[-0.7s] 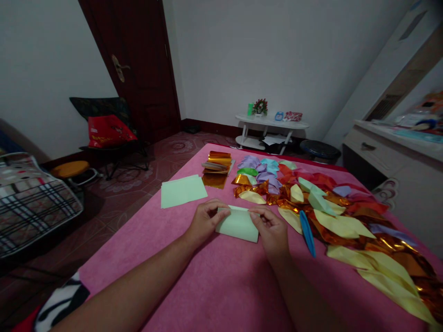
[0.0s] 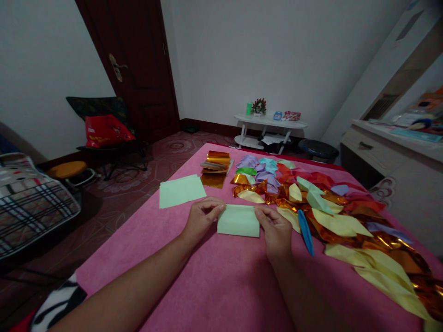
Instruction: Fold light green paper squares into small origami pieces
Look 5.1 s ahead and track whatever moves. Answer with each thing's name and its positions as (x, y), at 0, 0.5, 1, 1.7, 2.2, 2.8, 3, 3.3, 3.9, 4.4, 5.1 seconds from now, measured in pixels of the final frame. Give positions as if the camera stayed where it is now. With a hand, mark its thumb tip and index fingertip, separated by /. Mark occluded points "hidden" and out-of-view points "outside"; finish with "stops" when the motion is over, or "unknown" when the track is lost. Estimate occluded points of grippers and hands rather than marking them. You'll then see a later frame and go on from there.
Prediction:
light green paper sheet: (238, 221) (239, 223) (240, 223) (240, 224) (241, 226) (237, 229) (237, 231) (237, 232) stops
left hand: (225, 207)/(227, 211) (225, 207)/(223, 213) (224, 207)/(223, 213) (225, 208)/(222, 214) (226, 210)/(220, 211) (220, 215)/(229, 217) (223, 218)/(229, 220) (226, 218)/(230, 219) (236, 231)/(232, 223) (239, 247)/(233, 222) (247, 254)/(234, 221)
right hand: (256, 210)/(255, 209) (257, 210)/(258, 210) (257, 209)/(259, 212) (257, 210)/(259, 212) (256, 210)/(260, 213) (251, 216)/(254, 221) (252, 220)/(252, 224) stops

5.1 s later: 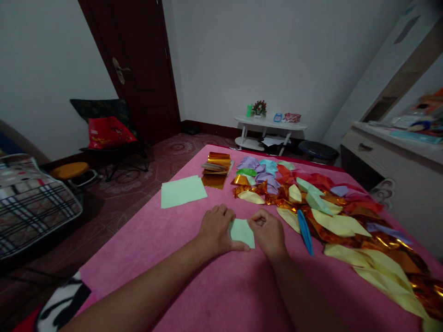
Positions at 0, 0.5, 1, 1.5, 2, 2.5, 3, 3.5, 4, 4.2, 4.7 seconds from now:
light green paper sheet: (241, 232) (237, 231) (237, 223) (235, 207) (238, 208) (238, 215) (236, 211) (234, 212) (231, 210) (230, 209) (263, 206)
left hand: (247, 253)/(234, 221) (228, 232)/(232, 217) (233, 222)/(230, 222) (234, 216)/(226, 230) (236, 218)/(231, 226) (236, 221)/(231, 225) (239, 221)/(239, 221) (234, 211)/(237, 218) (233, 213)/(235, 217) (233, 214)/(234, 217) (235, 217)/(237, 232)
right hand: (252, 220)/(252, 224) (250, 219)/(253, 223) (254, 211)/(259, 214) (264, 206)/(256, 208) (249, 213)/(255, 228) (251, 212)/(250, 217) (250, 219)/(241, 212) (249, 222)/(237, 212) (240, 227)/(234, 214) (235, 229)/(232, 213) (270, 206)/(265, 201)

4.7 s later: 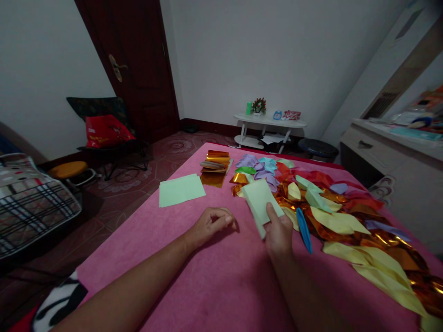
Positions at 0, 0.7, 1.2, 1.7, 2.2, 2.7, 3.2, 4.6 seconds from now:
light green paper sheet: (262, 204) (239, 216) (235, 229) (234, 226) (241, 216) (237, 204) (237, 201) (240, 198)
left hand: (233, 216)/(235, 231) (218, 198)/(225, 214) (232, 218)/(235, 217) (230, 211)/(228, 220) (230, 213)/(228, 205) (226, 208)/(226, 200) (220, 200)/(219, 197) (226, 208)/(225, 206)
right hand: (268, 204)/(264, 199) (243, 216)/(244, 219) (246, 213)/(249, 215) (241, 216)/(242, 215) (246, 212)/(247, 210) (246, 212)/(247, 213) (243, 213)/(244, 211) (247, 211)/(247, 212)

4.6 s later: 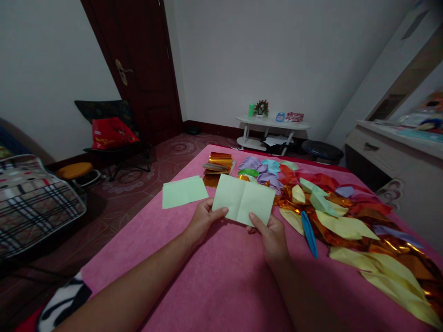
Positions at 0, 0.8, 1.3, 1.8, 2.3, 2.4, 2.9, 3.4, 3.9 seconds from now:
light green paper sheet: (243, 200) (239, 208) (241, 215) (241, 217) (243, 215) (244, 215) (247, 208) (246, 210) (240, 200)
left hand: (229, 210)/(228, 208) (230, 210)/(222, 194) (234, 218)/(236, 214) (232, 216)/(234, 210) (223, 216)/(231, 201) (227, 216)/(232, 202) (230, 210)/(230, 210) (231, 213)/(230, 213) (225, 212)/(231, 210)
right hand: (251, 213)/(250, 215) (251, 212)/(253, 212) (250, 213)/(251, 217) (252, 212)/(251, 211) (256, 210)/(257, 200) (255, 211)/(257, 200) (255, 210)/(254, 203) (256, 210)/(261, 198) (264, 208)/(256, 203)

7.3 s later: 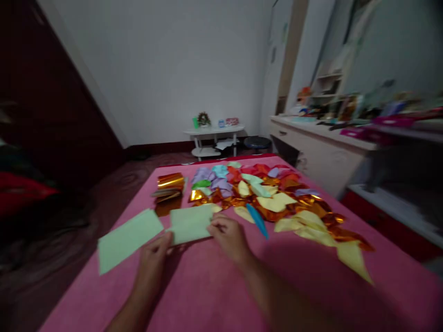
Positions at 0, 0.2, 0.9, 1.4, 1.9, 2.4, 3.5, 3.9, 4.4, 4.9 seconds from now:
left hand: (169, 236)/(177, 247) (171, 232)/(179, 239) (180, 239)/(177, 226) (181, 238)/(180, 230) (182, 239)/(180, 230) (184, 240)/(182, 232) (183, 240)/(183, 234) (180, 237)/(181, 237) stops

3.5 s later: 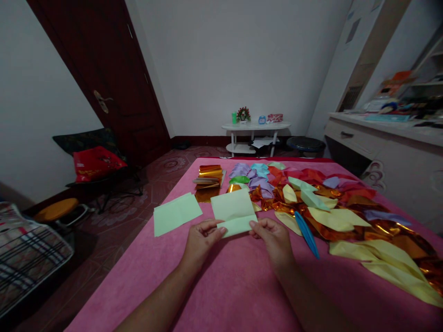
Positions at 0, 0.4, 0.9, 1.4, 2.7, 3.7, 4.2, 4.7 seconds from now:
light green paper sheet: (234, 213) (232, 213) (233, 213) (233, 213) (230, 223) (232, 222) stops
left hand: (227, 230)/(225, 224) (223, 226)/(223, 226) (222, 226)/(223, 228) (222, 227)/(223, 229) (217, 233)/(216, 229) (224, 239)/(236, 240) (241, 241)/(235, 236) (232, 244)/(232, 238)
right hand: (251, 221)/(253, 230) (252, 221)/(251, 230) (252, 222)/(252, 229) (252, 221)/(255, 229) (249, 231)/(251, 233) stops

